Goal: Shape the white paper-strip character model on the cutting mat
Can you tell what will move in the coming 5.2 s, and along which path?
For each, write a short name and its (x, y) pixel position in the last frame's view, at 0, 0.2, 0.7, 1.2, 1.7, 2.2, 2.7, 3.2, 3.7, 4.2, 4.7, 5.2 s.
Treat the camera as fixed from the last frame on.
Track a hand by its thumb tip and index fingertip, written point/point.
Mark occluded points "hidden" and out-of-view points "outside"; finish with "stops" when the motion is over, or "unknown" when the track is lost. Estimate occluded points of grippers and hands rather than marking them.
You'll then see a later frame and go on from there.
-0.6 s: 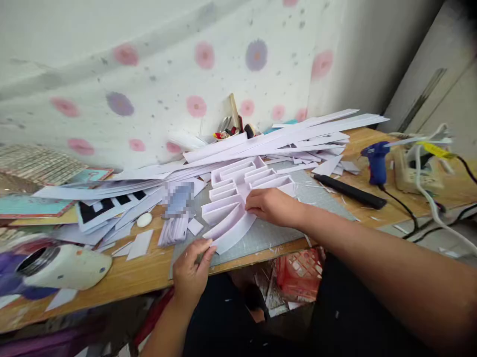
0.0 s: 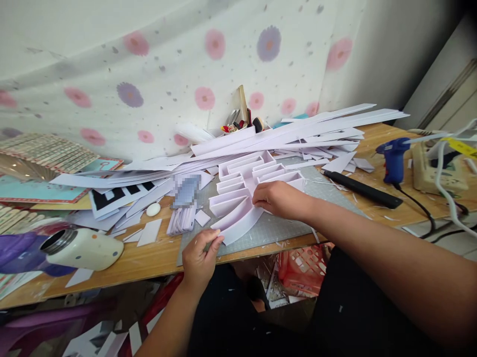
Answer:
black utility knife: (363, 189) (363, 189) (363, 189) (363, 189) (353, 183) (345, 178) (316, 221) (308, 224) (309, 225) (307, 226) (305, 229) (303, 232)
left hand: (221, 236)/(219, 233) (221, 236)/(220, 234) (221, 237)/(221, 234) (219, 237)/(220, 235) (235, 231)/(244, 227) (248, 211)/(254, 209) stops
right hand: (258, 203)/(256, 208) (258, 204)/(256, 209) (257, 204)/(257, 211) (257, 205)/(256, 212) (321, 170)/(316, 173) (349, 183)/(346, 176) (296, 213)/(280, 202) (292, 212)/(274, 202) (290, 214)/(273, 202) (290, 213)/(273, 204) (290, 217)/(275, 208) (288, 221)/(273, 212)

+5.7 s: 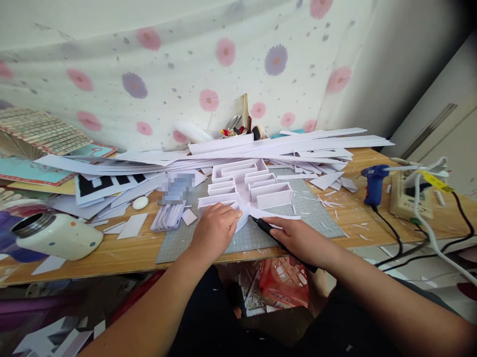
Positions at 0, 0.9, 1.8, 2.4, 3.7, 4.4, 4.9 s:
black utility knife: (280, 240) (253, 206) (260, 203) (290, 196) (295, 192) (293, 194) (299, 197)
left hand: (236, 216)/(242, 218) (237, 214)/(245, 211) (237, 214)/(246, 213) (238, 214)/(245, 212) (249, 209)/(247, 212) (250, 210)/(249, 211) (220, 221)/(225, 203)
right hand: (271, 230)/(260, 220) (255, 219)/(244, 212) (257, 212)/(256, 212) (280, 205)/(278, 204) (285, 204)/(284, 200) (285, 207)/(284, 204) (289, 209)/(288, 205)

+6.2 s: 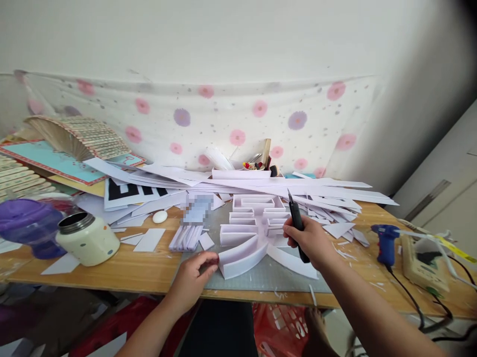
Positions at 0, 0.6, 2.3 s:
black utility knife: (297, 226) (295, 193) (334, 255)
right hand: (284, 227)/(287, 227) (280, 190)/(281, 193) (313, 211)/(309, 204)

